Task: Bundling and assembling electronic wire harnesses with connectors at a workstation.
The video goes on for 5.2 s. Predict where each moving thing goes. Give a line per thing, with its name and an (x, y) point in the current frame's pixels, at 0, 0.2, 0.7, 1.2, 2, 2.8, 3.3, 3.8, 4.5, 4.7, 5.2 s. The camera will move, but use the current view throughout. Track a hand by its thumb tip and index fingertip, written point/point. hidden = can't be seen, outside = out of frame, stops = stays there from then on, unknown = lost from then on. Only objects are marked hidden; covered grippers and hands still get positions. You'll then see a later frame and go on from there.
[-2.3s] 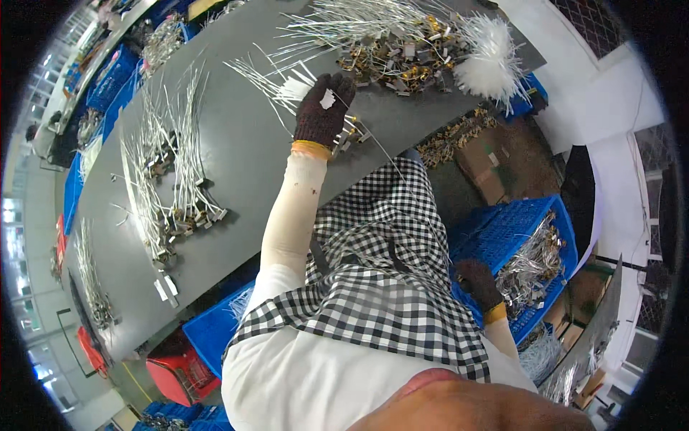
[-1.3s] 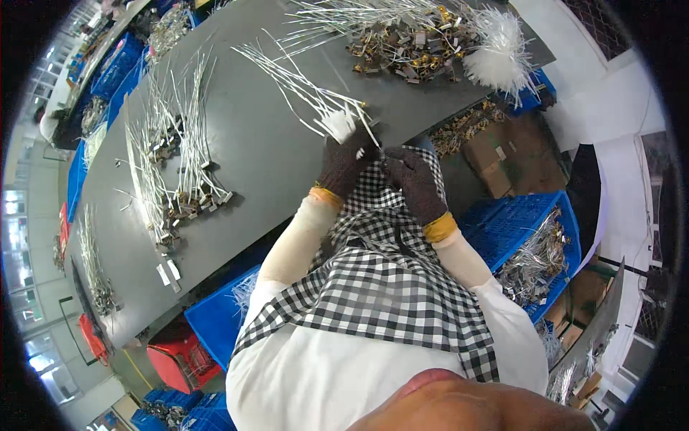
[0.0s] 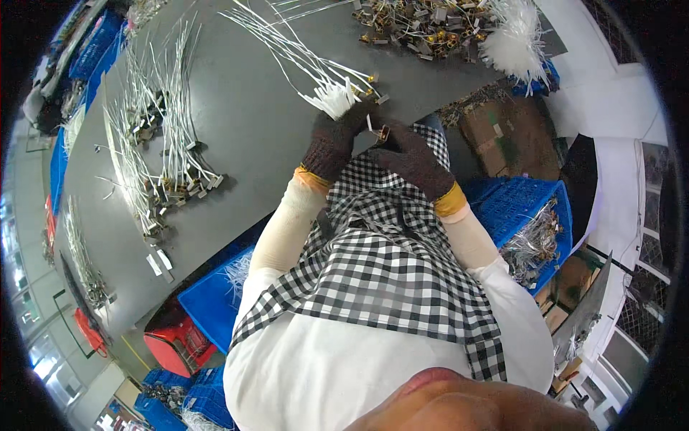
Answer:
bunch of short white sleeves: (335, 99) (331, 97) (323, 91) (321, 97) (303, 73) (331, 91) (352, 97) (392, 98) (361, 46) (354, 44) (381, 88)
white wire with gold connector: (332, 84) (331, 78) (334, 76) (326, 79) (308, 55) hidden hidden hidden hidden hidden hidden
white wire with gold connector: hidden hidden hidden hidden hidden hidden hidden (458, 75) (432, 137) (431, 135) (393, 91)
left hand: (367, 110)/(371, 100) (365, 107)/(371, 100) (358, 98)/(363, 94) (369, 124)/(367, 99) (325, 80)/(326, 82) (364, 112)/(366, 101) (377, 114)/(379, 109) (409, 132)/(410, 117) (401, 60)/(396, 45) (386, 47)/(388, 40) (411, 123)/(414, 105)
right hand: (374, 152)/(375, 122) (377, 155)/(375, 129) (380, 154)/(377, 133) (394, 143)/(386, 138) (361, 101)/(358, 94) (443, 55)/(449, 48) (456, 47)/(460, 44) (474, 147)/(477, 140) (464, 257)/(461, 257) (467, 259)/(465, 256) (442, 187)/(433, 179)

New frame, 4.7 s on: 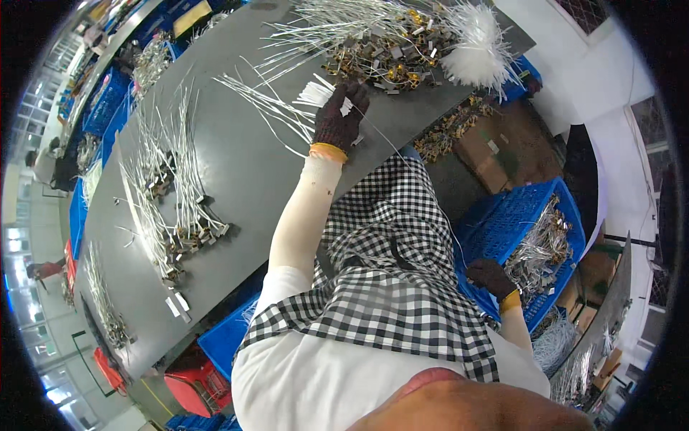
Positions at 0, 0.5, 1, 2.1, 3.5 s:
bunch of short white sleeves: (322, 95) (348, 130) (308, 148) (324, 127) (385, 98)
white wire with gold connector: (406, 164) (362, 131) (279, 92) hidden hidden
left hand: (348, 92)/(351, 85) (381, 156)/(380, 139) (344, 168)/(342, 149) (344, 134)/(348, 132) (388, 102)/(389, 110)
right hand: (468, 276)/(467, 274) (426, 210)/(417, 204) (348, 149)/(339, 136) (392, 127)/(393, 126) (397, 153)/(394, 158)

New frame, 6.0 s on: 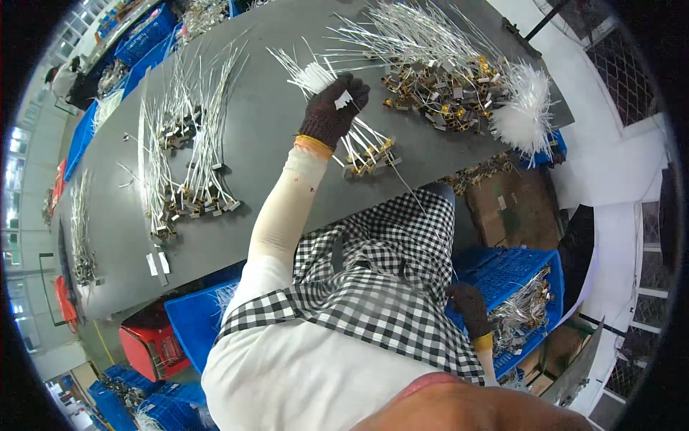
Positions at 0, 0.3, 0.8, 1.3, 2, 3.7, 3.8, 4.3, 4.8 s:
bunch of short white sleeves: (319, 82) (338, 113) (354, 149) (324, 137) (370, 142) (399, 158) (379, 159) (352, 139) (358, 156)
white wire with gold connector: (396, 172) (370, 133) (337, 117) (338, 101) hidden hidden hidden hidden hidden
white wire with gold connector: hidden hidden hidden hidden (423, 103) (406, 123) (386, 121) (348, 109) (361, 115)
left hand: (347, 89)/(351, 78) (360, 121)/(373, 119) (380, 164)/(385, 158) (346, 144)/(349, 143) (397, 171)/(401, 157) (423, 189)/(429, 174) (408, 190)/(415, 171) (390, 170)/(392, 153) (388, 174)/(393, 160)
right hand: (452, 294)/(449, 290) (417, 242)/(418, 222) (376, 179)/(387, 152) (383, 158)/(394, 133) (460, 147)/(457, 140) (426, 223)/(421, 224) (412, 202)/(406, 196) (389, 211)/(386, 201) (388, 189)/(396, 170)

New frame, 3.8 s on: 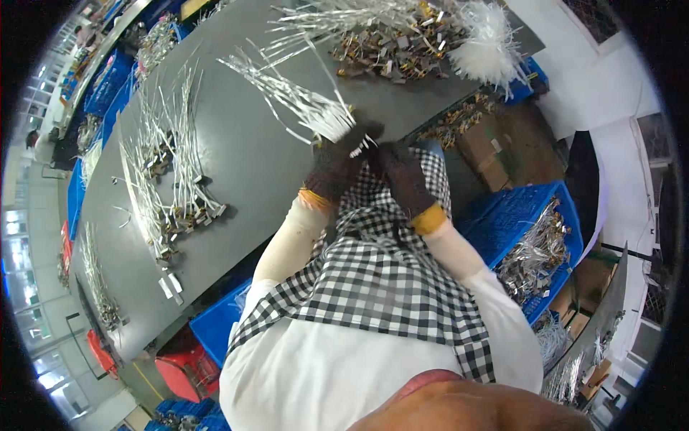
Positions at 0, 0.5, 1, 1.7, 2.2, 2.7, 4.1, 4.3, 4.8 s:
bunch of short white sleeves: (338, 126) (306, 114) (319, 129) (285, 127) (364, 108) (376, 94) (361, 125) (330, 127) (316, 108)
white wire with gold connector: (335, 88) (296, 89) (310, 90) hidden hidden hidden hidden hidden hidden
white wire with gold connector: hidden hidden hidden hidden (371, 74) (404, 126) (361, 89) (313, 94) (302, 88)
left hand: (374, 148)/(377, 128) (351, 133)/(349, 116) (352, 139)/(354, 124) (312, 130)/(317, 126) (389, 130)/(391, 119) (403, 117)/(406, 108) (392, 151)/(400, 136) (371, 151)/(375, 127) (348, 114)/(352, 110)
right hand: (384, 159)/(377, 156) (363, 174)/(359, 166) (355, 152)/(359, 133) (383, 77)/(388, 62) (412, 127)/(409, 115) (446, 224)/(445, 225) (397, 182)/(397, 157) (377, 167)/(380, 137) (379, 160)/(384, 138)

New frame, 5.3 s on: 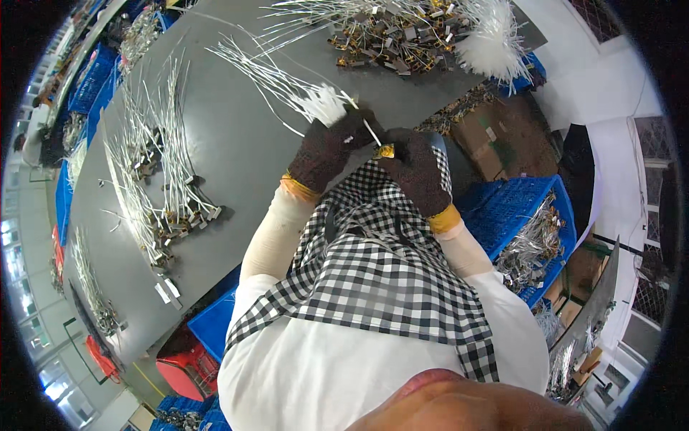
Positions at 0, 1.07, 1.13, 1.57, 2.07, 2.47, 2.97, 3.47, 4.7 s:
bunch of short white sleeves: (324, 107) (284, 115) (294, 113) (361, 120) (394, 89) (354, 59) (342, 59) (355, 143) (310, 121)
white wire with gold connector: hidden hidden hidden (408, 69) (434, 137) (418, 155) (417, 157) (334, 121) hidden
left hand: (366, 140)/(369, 116) (309, 117)/(315, 126) (319, 115)/(326, 123) (388, 131)/(391, 130) (423, 105)/(429, 100) (381, 65)/(389, 61) (373, 69)/(379, 61) (395, 160)/(401, 143) (344, 131)/(348, 115)
right hand: (382, 163)/(386, 139) (395, 76)/(400, 59) (397, 70)/(397, 57) (421, 124)/(427, 115) (472, 270)/(472, 265) (471, 275)/(466, 274) (476, 268)/(475, 269) (423, 185)/(416, 174) (410, 66)/(417, 50)

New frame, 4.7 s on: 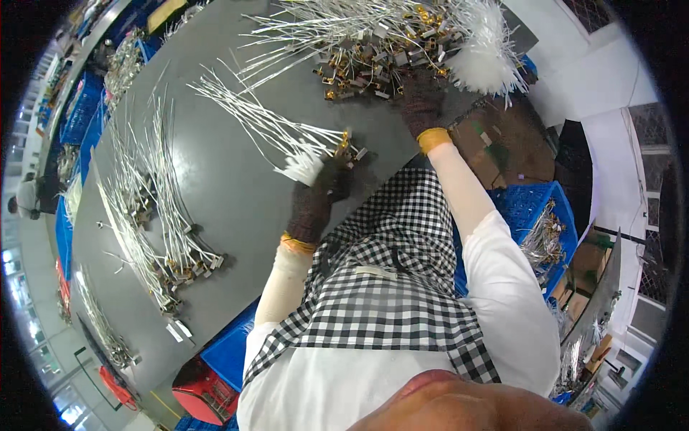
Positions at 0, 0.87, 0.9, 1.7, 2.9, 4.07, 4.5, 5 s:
bunch of short white sleeves: (303, 168) (377, 115) (375, 111) (328, 102) (363, 163) (287, 162) (373, 158) (377, 147)
white wire with gold connector: hidden (427, 171) (429, 172) (420, 193) (348, 142) hidden hidden hidden
left hand: (339, 176)/(342, 158) (401, 116)/(407, 114) (404, 116)/(407, 113) (366, 110)/(370, 92) (396, 198)/(400, 176) (319, 165)/(323, 168) (395, 185)/(401, 162) (401, 176)/(406, 156)
right hand: (403, 91)/(410, 73) (472, 296)/(469, 291) (472, 297)/(468, 293) (470, 294)/(470, 288) (418, 217)/(410, 209) (428, 104)/(433, 91) (412, 107)/(422, 82) (437, 126)/(437, 108)

